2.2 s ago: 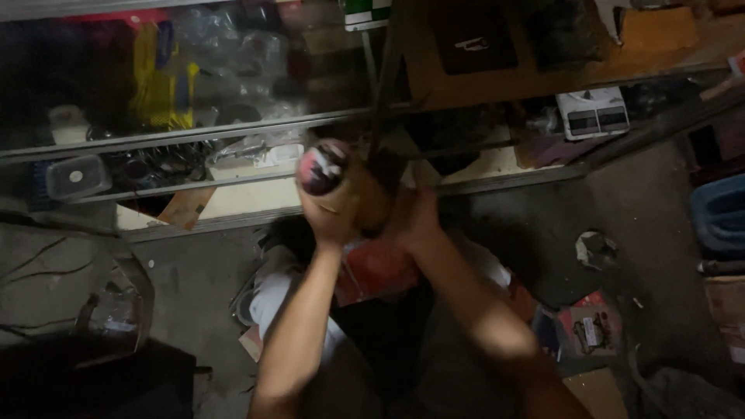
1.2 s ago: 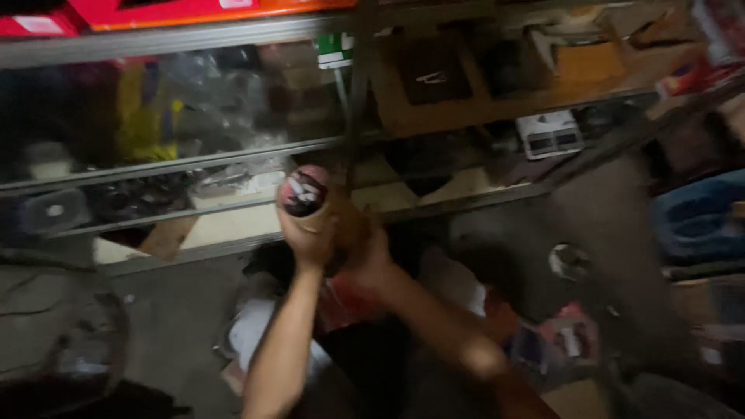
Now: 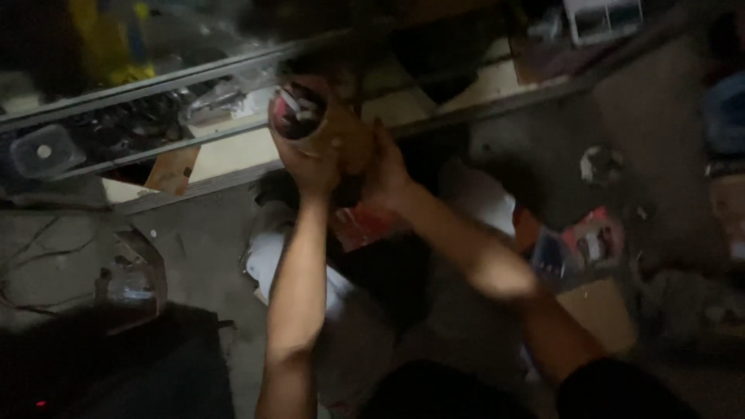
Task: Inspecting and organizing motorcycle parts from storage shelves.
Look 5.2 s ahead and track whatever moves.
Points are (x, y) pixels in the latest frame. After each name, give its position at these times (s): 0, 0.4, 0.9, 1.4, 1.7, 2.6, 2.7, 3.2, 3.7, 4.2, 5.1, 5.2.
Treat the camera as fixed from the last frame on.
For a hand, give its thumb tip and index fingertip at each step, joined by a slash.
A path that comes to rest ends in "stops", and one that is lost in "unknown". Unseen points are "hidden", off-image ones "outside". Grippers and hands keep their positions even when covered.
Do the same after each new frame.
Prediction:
yellow cylindrical container: (325, 130) (325, 127) (340, 125) (308, 118) (339, 144) (334, 147) (322, 147) (287, 127) (302, 144) (326, 159) (325, 119) (321, 122)
dark green and grey cloth: (355, 177) (375, 169) (387, 112) (363, 128) (364, 127) (367, 123) (360, 134) (319, 160) (335, 145) (357, 142) stops
left hand: (335, 128)/(275, 99) (349, 129)/(282, 103) (367, 148)/(296, 104) (334, 119)/(259, 97) (351, 144)/(296, 111) (328, 138)/(304, 111) (314, 140)/(287, 114) (279, 140)/(241, 120) (276, 147)/(257, 123) (287, 163)/(295, 135) (336, 128)/(306, 100) (324, 127)/(295, 100)
right hand: (379, 119)/(339, 127) (394, 121)/(355, 139) (400, 80)/(345, 93) (375, 128)/(354, 122) (382, 91)/(355, 95) (378, 124)/(369, 105) (370, 138)/(365, 127) (328, 186)/(313, 164) (347, 164)/(351, 131) (360, 145)/(350, 124) (363, 140)/(367, 116) (354, 144)/(363, 110)

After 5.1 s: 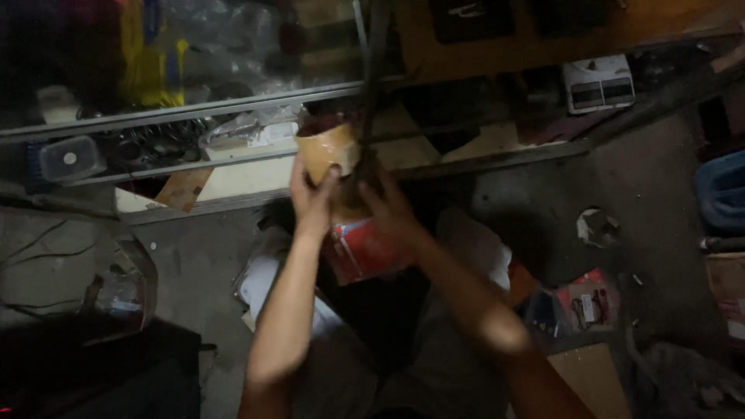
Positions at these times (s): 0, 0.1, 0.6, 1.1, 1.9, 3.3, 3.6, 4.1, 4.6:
yellow cylindrical container: (333, 163) (329, 165) (345, 167) (362, 178) (367, 167) (349, 166) (375, 191) (356, 172) (364, 214)
dark green and grey cloth: (359, 180) (356, 185) (371, 182) (384, 176) (384, 193) (380, 176) (397, 148) (390, 164) (385, 164)
left hand: (342, 172)/(319, 144) (331, 169)/(309, 143) (340, 175)/(325, 147) (349, 189)/(351, 167) (341, 185)/(351, 168) (356, 172)/(334, 144) (377, 201)/(361, 162) (371, 192)/(340, 139) (357, 232)/(361, 179)
right hand: (365, 185)/(372, 164) (357, 188)/(368, 159) (370, 188)/(381, 164) (389, 177)/(402, 155) (389, 184)/(402, 151) (388, 168)/(376, 164) (421, 138)/(395, 143) (404, 155)/(407, 146) (404, 151)/(382, 153)

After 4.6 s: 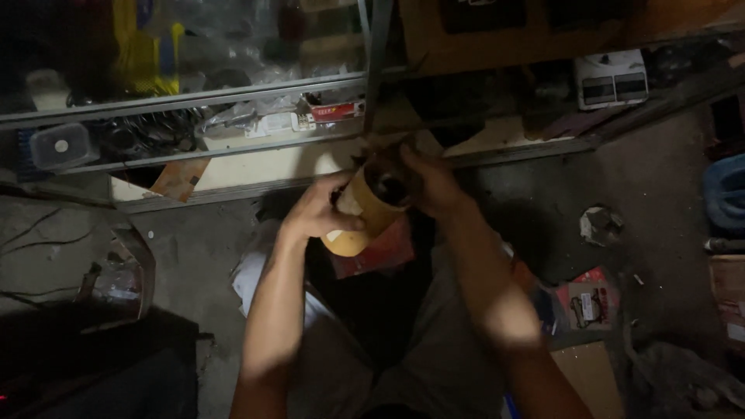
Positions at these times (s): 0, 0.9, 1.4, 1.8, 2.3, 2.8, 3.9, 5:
yellow cylindrical container: (367, 207) (352, 205) (324, 155) (339, 161) (354, 178) (336, 168) (344, 182) (304, 171)
dark green and grey cloth: (390, 157) (374, 172) (410, 134) (367, 177) (375, 172) (365, 171) (364, 173) (346, 185)
left hand: (359, 225)/(365, 171) (369, 204)/(359, 167) (323, 153)/(303, 125) (346, 166)/(323, 140) (356, 176)/(337, 145) (324, 165)/(318, 148) (334, 160)/(321, 136) (286, 162)/(276, 140)
right hand: (410, 145)/(387, 145) (389, 179)/(389, 175) (453, 140)/(444, 120) (370, 165)/(375, 142) (379, 157)/(381, 137) (372, 163)/(368, 160) (370, 158)/(366, 157) (354, 173)/(356, 169)

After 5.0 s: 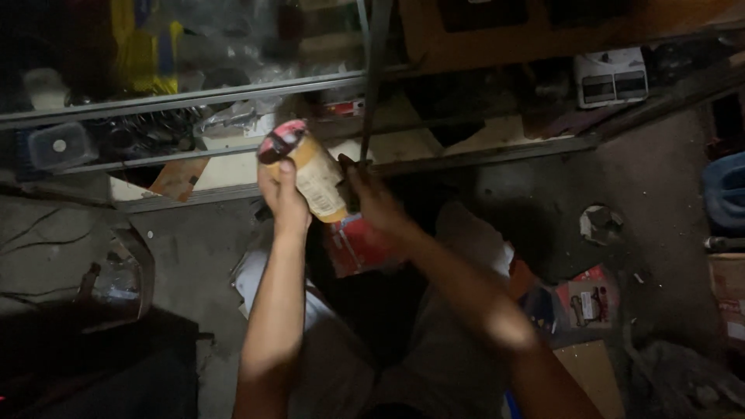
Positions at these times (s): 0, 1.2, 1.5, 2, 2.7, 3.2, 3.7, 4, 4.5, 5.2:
yellow cylindrical container: (307, 172) (352, 182) (358, 186) (355, 186) (352, 183) (325, 160) (308, 155) (280, 73) outside hidden
dark green and grey cloth: (348, 186) (373, 173) (385, 166) (382, 169) (382, 172) (359, 199) (345, 211) (346, 206) (351, 199) (351, 200)
left hand: (290, 163)/(279, 141) (336, 161)/(326, 146) (367, 183)/(344, 147) (363, 182)/(331, 148) (361, 195)/(345, 149) (349, 169)/(293, 135) (329, 172)/(269, 135) (292, 74)/(219, 53) outside outside
right hand: (356, 174)/(358, 170) (385, 152)/(372, 143) (394, 143)/(377, 143) (389, 147)/(379, 143) (385, 158)/(363, 156) (374, 177)/(352, 175) (371, 188)/(353, 197) (368, 174)/(353, 192) (370, 167)/(345, 182) (374, 168)/(346, 180)

